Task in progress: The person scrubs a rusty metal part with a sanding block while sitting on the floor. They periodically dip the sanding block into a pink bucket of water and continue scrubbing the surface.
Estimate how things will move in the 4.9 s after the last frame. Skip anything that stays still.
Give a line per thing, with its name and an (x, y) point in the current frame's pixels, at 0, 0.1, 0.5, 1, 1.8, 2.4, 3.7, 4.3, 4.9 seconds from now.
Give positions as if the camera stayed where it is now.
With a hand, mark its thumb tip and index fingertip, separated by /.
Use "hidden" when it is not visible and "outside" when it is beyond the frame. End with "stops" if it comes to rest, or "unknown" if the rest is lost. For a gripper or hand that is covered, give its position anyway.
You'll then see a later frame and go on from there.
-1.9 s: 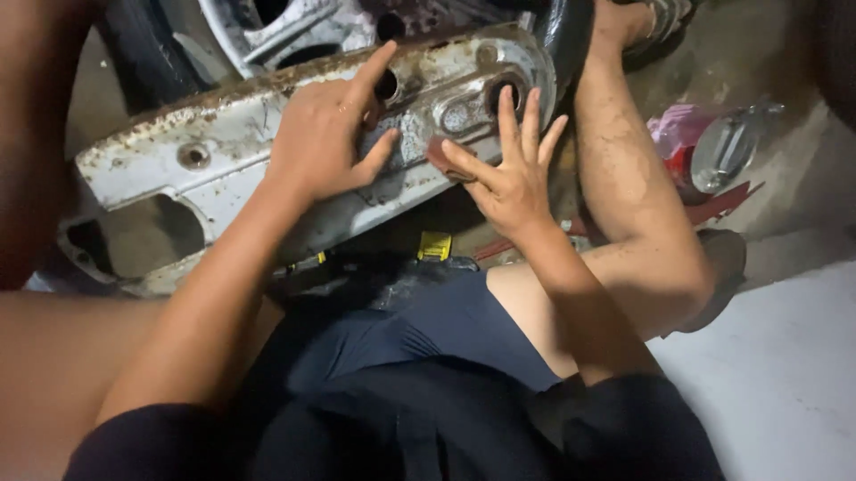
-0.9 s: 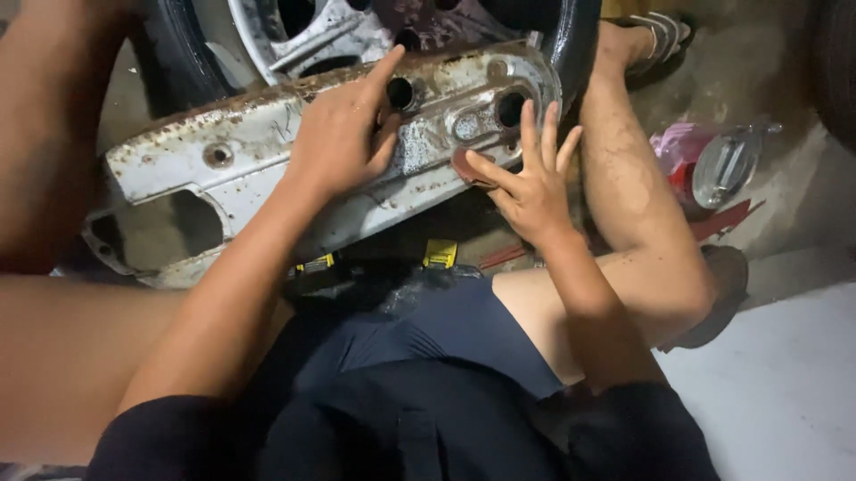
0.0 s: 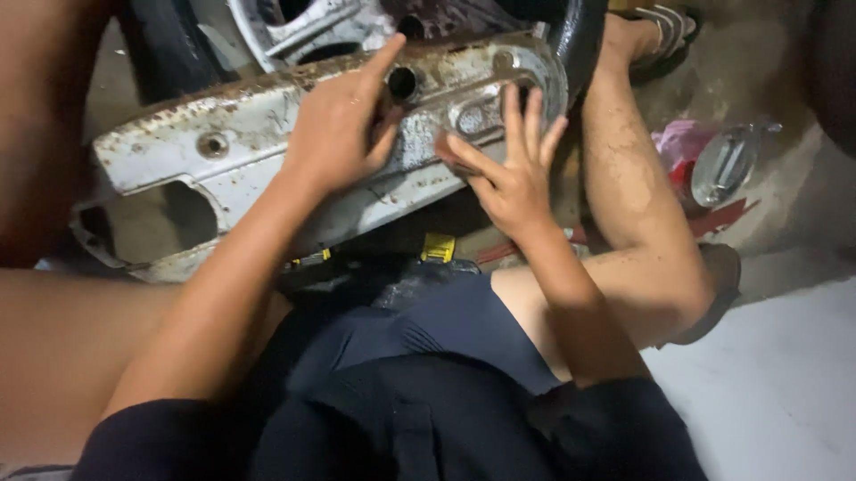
reddish-brown folded sandpaper: (449, 150) (450, 152) (442, 143) (448, 150) (480, 163) (454, 163) (484, 156) (469, 155) (480, 153)
left hand: (389, 116)/(398, 38) (396, 117)/(411, 46) (396, 115)/(408, 38) (385, 125)/(403, 39) (389, 116)/(401, 37) (390, 121)/(408, 37) (386, 118)/(399, 40) (402, 110)/(421, 32) (384, 116)/(403, 37)
right hand: (476, 164)/(447, 137) (472, 166)/(449, 143) (465, 160)/(445, 122) (477, 173)/(451, 137) (507, 179)/(490, 159) (482, 175)/(460, 149) (504, 161)/(492, 137) (493, 170)/(474, 141) (505, 170)/(487, 137)

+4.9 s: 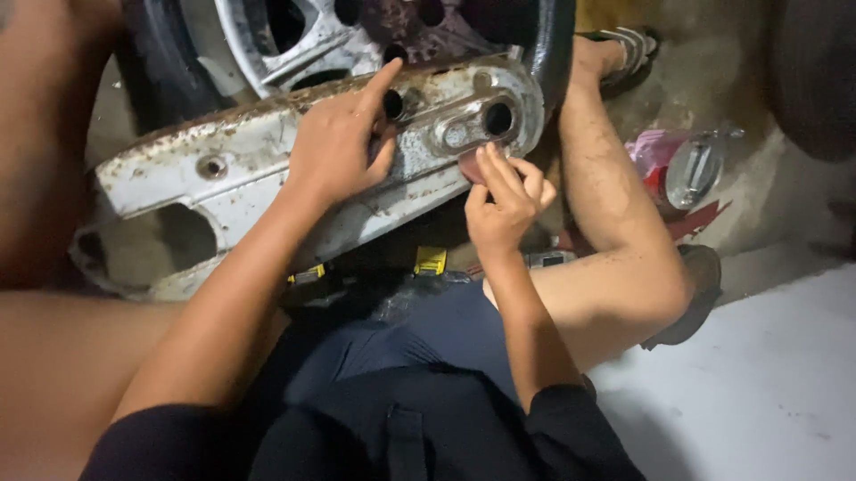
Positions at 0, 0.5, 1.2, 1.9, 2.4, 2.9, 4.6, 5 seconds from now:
left hand: (381, 133)/(398, 62) (392, 130)/(404, 62) stops
right hand: (496, 181)/(478, 151) (483, 177)/(468, 153) (490, 181)/(475, 154) (488, 182)/(475, 153) (486, 175)/(471, 151) (483, 181)/(467, 152) (470, 185)/(465, 153) (465, 188)/(461, 156)

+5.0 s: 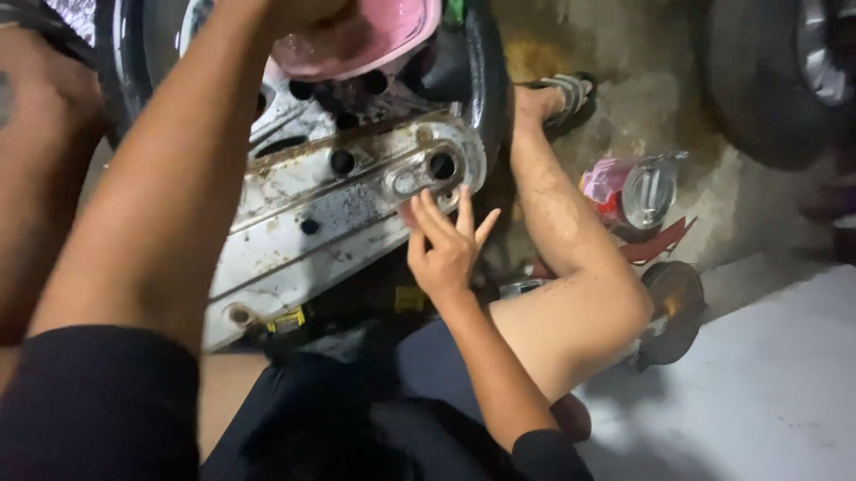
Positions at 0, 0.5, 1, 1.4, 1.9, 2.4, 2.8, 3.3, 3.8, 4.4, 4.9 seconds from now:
reddish-brown folded sandpaper: (411, 212) (409, 208) (419, 203) (400, 210) (470, 204) hidden hidden hidden hidden (420, 221) (417, 218)
right hand: (419, 227)/(411, 199) (414, 231)/(410, 199) (427, 225)/(420, 195) (420, 230)/(414, 199) (480, 204)/(488, 174) (414, 240)/(436, 182) (405, 243)/(426, 187) (389, 248)/(393, 189) (411, 246)/(403, 190) (416, 223)/(413, 210) (424, 206)/(421, 193)

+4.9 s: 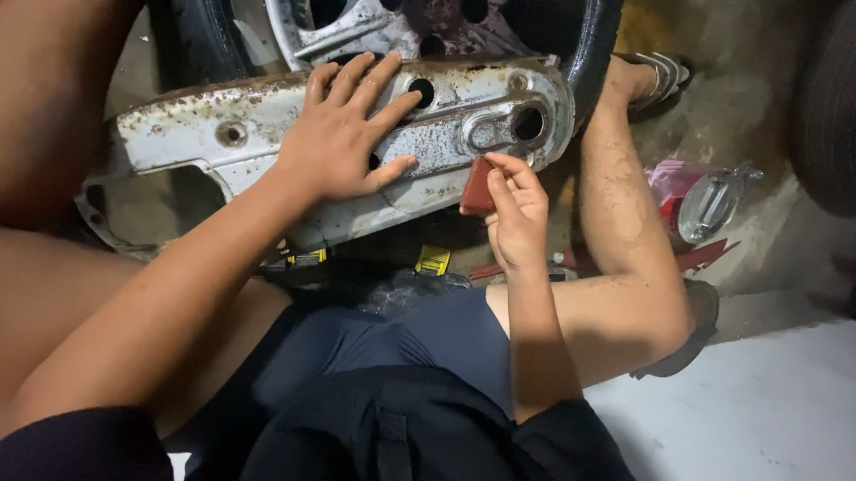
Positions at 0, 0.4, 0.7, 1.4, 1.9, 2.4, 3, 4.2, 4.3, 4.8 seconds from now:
reddish-brown folded sandpaper: (479, 187) (494, 174) (458, 185) (453, 175) (459, 171) (446, 152) (450, 153) (515, 173) (511, 177) (481, 181)
right hand: (491, 175)/(489, 159) (494, 179)/(516, 164) (470, 193)/(461, 191) (459, 181)/(454, 172) (461, 188)/(458, 165) (457, 167)/(448, 150) (467, 172)/(452, 153) (521, 188)/(510, 171) (518, 193)/(511, 175) (488, 179)/(474, 162)

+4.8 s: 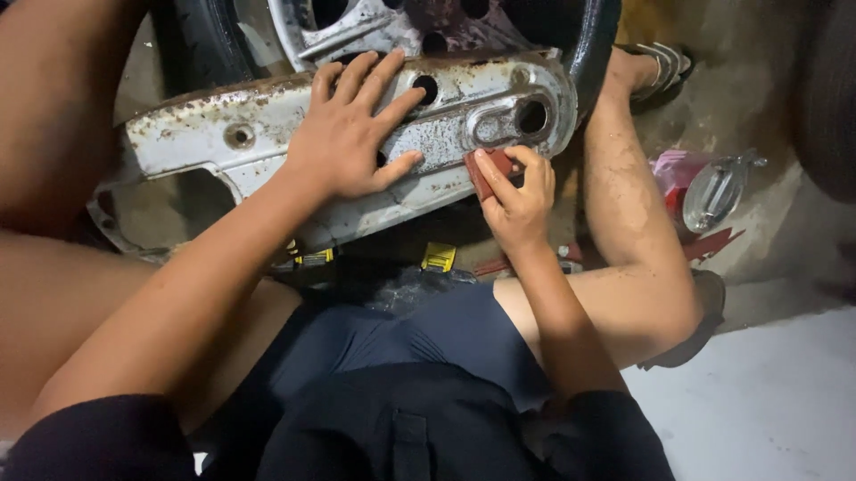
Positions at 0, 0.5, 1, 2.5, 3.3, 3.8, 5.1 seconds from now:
reddish-brown folded sandpaper: (487, 171) (484, 161) (486, 160) (484, 158) (473, 151) (505, 160) (506, 155)
right hand: (493, 169)/(479, 153) (464, 165)/(469, 145) (470, 169)/(469, 146) (471, 171)/(468, 144) (467, 163)/(459, 136) (510, 174)/(507, 151) (505, 168)/(505, 144)

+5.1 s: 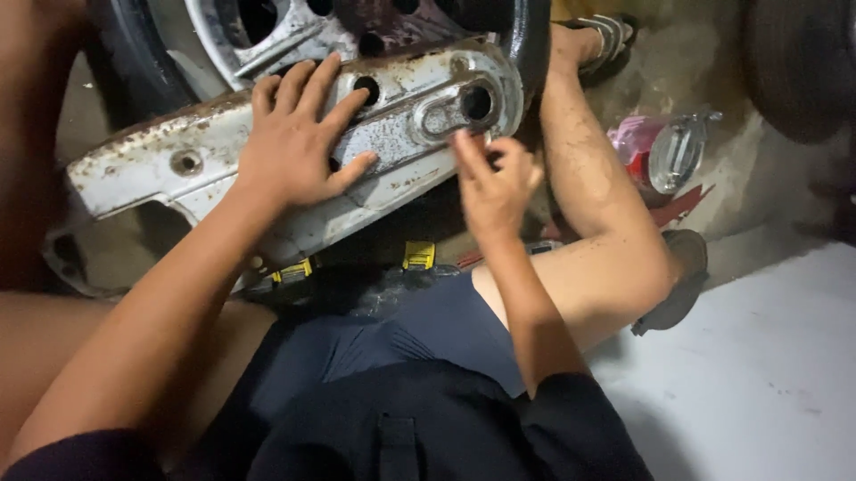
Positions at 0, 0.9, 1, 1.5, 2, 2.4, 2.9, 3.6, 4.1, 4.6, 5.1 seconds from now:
reddish-brown folded sandpaper: (461, 144) (524, 129) (521, 127) (502, 124) (438, 15) outside (418, 109) (386, 117) (387, 91) (348, 133) (366, 88)
left hand: (374, 153)/(367, 88) (375, 154)/(367, 89) (375, 154)/(366, 89) (376, 157)/(364, 91) (372, 155)/(365, 87) (371, 157)/(362, 89) (360, 137)/(358, 99) (330, 125)/(339, 61) (351, 188)/(336, 78) (344, 194)/(330, 80) (342, 200)/(330, 81)
right hand: (464, 157)/(458, 134) (536, 135)/(535, 122) (534, 136)/(532, 119) (527, 120)/(518, 110) outside outside (417, 121)/(412, 104) (399, 143)/(384, 107) (363, 141)/(395, 86) (315, 200)/(357, 124) (321, 174)/(365, 105)

